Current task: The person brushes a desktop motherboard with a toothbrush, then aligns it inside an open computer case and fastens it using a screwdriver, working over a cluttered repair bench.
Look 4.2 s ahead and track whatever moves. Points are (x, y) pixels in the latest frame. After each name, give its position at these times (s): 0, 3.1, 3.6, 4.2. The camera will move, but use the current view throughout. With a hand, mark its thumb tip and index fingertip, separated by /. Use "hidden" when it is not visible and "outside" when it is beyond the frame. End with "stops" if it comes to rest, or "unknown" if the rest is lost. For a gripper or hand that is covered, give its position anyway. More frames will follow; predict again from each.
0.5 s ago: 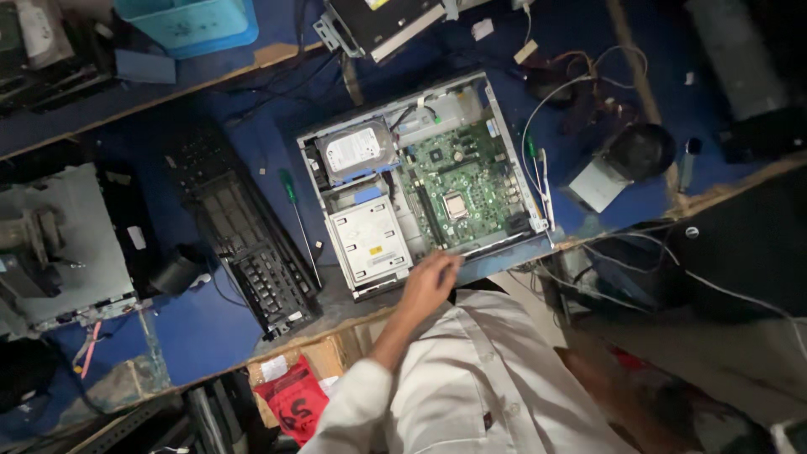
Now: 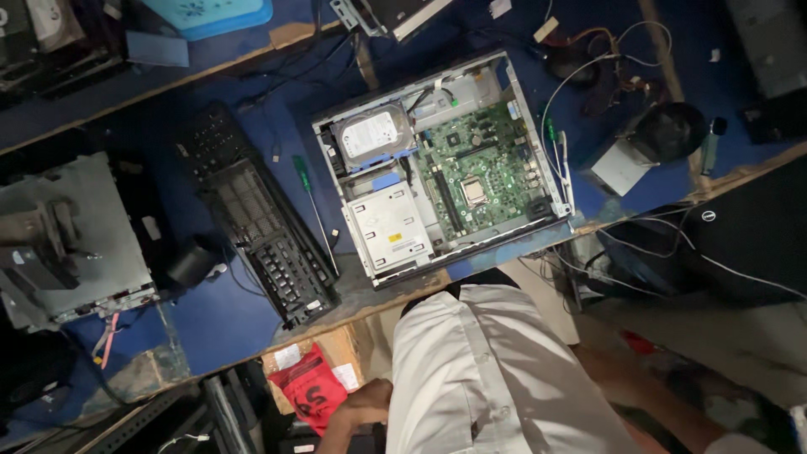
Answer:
left hand: (392, 423)/(393, 409) (758, 368)/outside (433, 195)/(415, 179) (447, 208)/(419, 188)
right hand: (566, 378)/(561, 368) (520, 103)/(518, 98) (508, 110)/(502, 100) (437, 133)/(432, 128)

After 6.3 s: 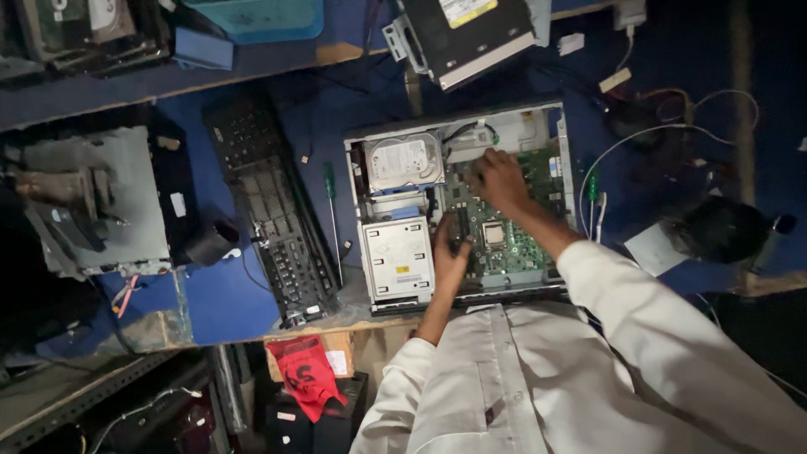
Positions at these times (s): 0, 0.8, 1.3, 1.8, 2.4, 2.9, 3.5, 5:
yellow-handled screwdriver: (585, 245) (585, 245) (592, 242) (749, 214) (528, 139) (512, 144) (505, 143) (496, 136)
left hand: (471, 237)/(449, 209) (471, 248)/(452, 214) (475, 252)/(457, 222) (481, 246)/(464, 214) (484, 249)/(471, 221) (488, 250)/(474, 224) (490, 250)/(476, 225) (492, 123)/(496, 103)
right hand: (466, 173)/(472, 165) (570, 246)/(568, 238) (579, 245)/(579, 238) (564, 143)/(576, 134) (485, 153)/(484, 146) (479, 157)/(476, 150) (480, 157)/(477, 151) (466, 157)/(464, 150)

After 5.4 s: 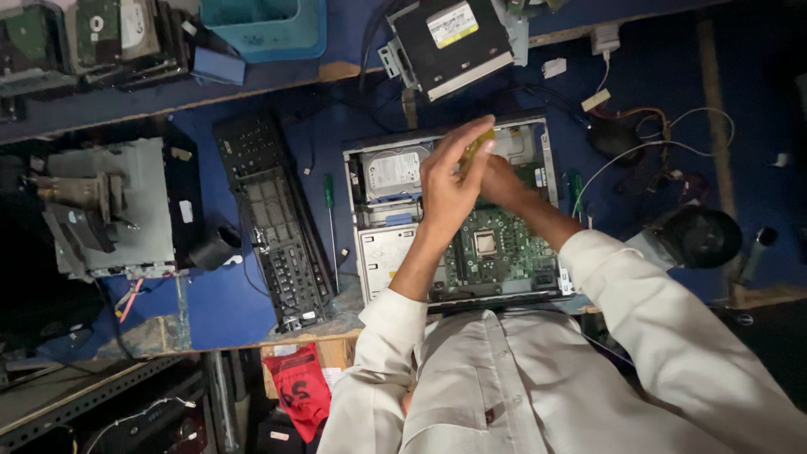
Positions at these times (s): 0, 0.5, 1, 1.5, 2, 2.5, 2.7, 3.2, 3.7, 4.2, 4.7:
yellow-handled screwdriver: (474, 149) (461, 149) (474, 154) (472, 155) (488, 141) (475, 162) (471, 156) (483, 159) (448, 150) hidden hidden
left hand: (488, 143)/(481, 117) (489, 150)/(466, 122) (512, 136)/(479, 155) (423, 103)/(469, 131) (449, 125)/(479, 127) (431, 142)/(492, 110) (420, 133)/(482, 112) (450, 166)/(497, 123) (431, 144)/(456, 152) (441, 144)/(462, 122) (406, 131)/(450, 130)
right hand: (462, 174)/(460, 163) (458, 172)/(457, 167) (467, 166)/(467, 160) (479, 158)/(467, 146) (475, 153)/(499, 130) (481, 177)/(461, 150) (472, 170)/(468, 144) (484, 177)/(458, 149) (484, 143)/(475, 120) (440, 148)/(466, 154) (424, 155)/(443, 166)

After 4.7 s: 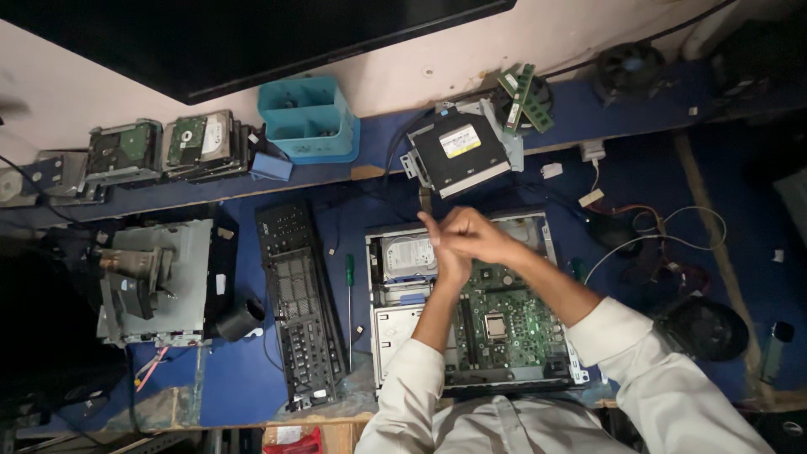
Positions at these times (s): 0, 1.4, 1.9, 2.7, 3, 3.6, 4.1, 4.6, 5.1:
yellow-handled screwdriver: hidden hidden hidden (445, 358) (435, 346) (419, 345) (420, 346) (421, 355) (429, 348)
left hand: (423, 220)/(463, 220) (468, 228)/(461, 220) (466, 231)/(464, 232) (427, 338)/(443, 361) (449, 356)/(441, 342) (434, 344)/(434, 334) (434, 345)/(436, 338) (436, 353)/(437, 347) (442, 350)/(444, 347)
right hand: (437, 242)/(455, 252) (436, 228)/(454, 251) (440, 231)/(451, 256) (607, 294)/(608, 290) (569, 280)/(569, 272) (589, 246)/(594, 243) (574, 252)/(575, 238) (572, 250)/(584, 219) (578, 248)/(584, 219)

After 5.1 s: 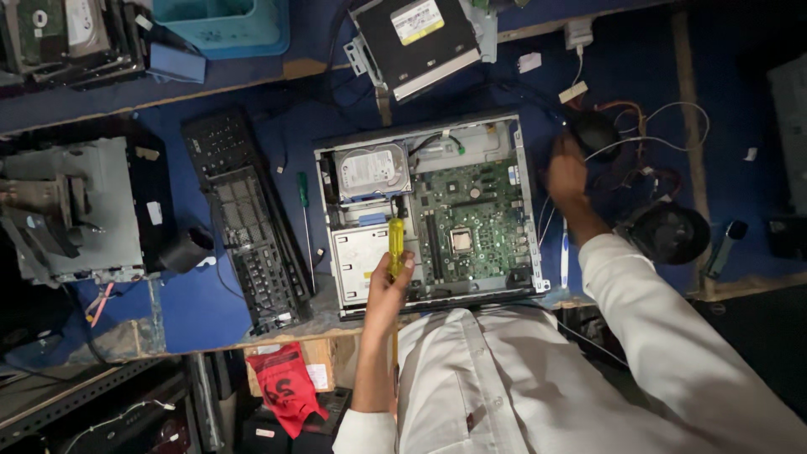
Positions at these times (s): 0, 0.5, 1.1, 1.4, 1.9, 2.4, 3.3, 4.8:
yellow-handled screwdriver: (396, 262) (396, 264) (402, 260) (399, 262) (401, 262) (399, 261) (399, 250) (432, 187)
left hand: (409, 264)/(411, 260) (409, 261)/(410, 255) (416, 255)/(416, 249) (413, 267)/(413, 257) (414, 264)/(414, 256) (413, 261)/(413, 254) (411, 251)/(412, 239) (452, 196)/(453, 192)
right hand: (550, 151)/(559, 119) (548, 140)/(551, 137) (448, 196)/(446, 191) (447, 206)/(441, 203) (442, 208)/(440, 206) (442, 208)/(438, 204) (446, 208)/(442, 204) (462, 197)/(455, 157)

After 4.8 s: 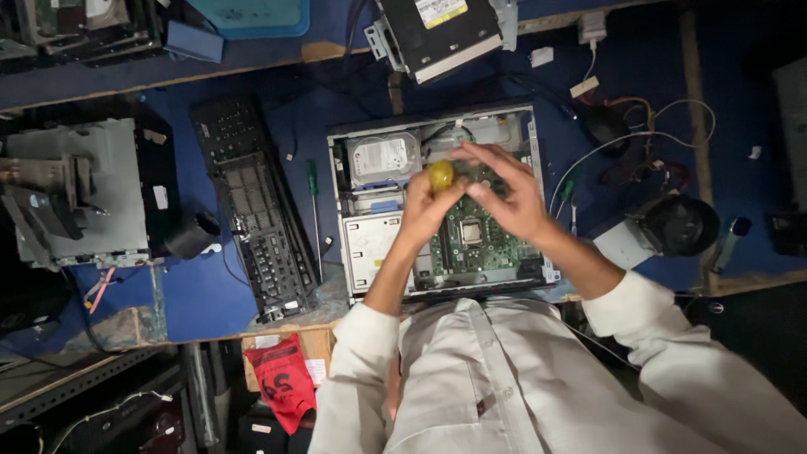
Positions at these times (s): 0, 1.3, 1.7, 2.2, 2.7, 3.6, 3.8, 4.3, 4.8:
yellow-handled screwdriver: (441, 178) (453, 167) (457, 164) (460, 161) (470, 170) (469, 174) (466, 180) (467, 180) (452, 186)
left hand: (462, 187)/(463, 184) (465, 177)/(465, 179) (469, 173)/(469, 171) (472, 172)/(457, 152) (466, 181)/(464, 168) (474, 189)/(457, 158) (474, 189)/(460, 169) (463, 190)/(457, 164) (456, 198)/(449, 171)
right hand: (473, 187)/(468, 147) (461, 180)/(453, 149) (465, 173)/(454, 141) (452, 175)/(475, 153) (453, 178)/(464, 158) (457, 188)/(475, 167) (444, 198)/(483, 173) (444, 204)/(470, 165) (460, 195)/(455, 176)

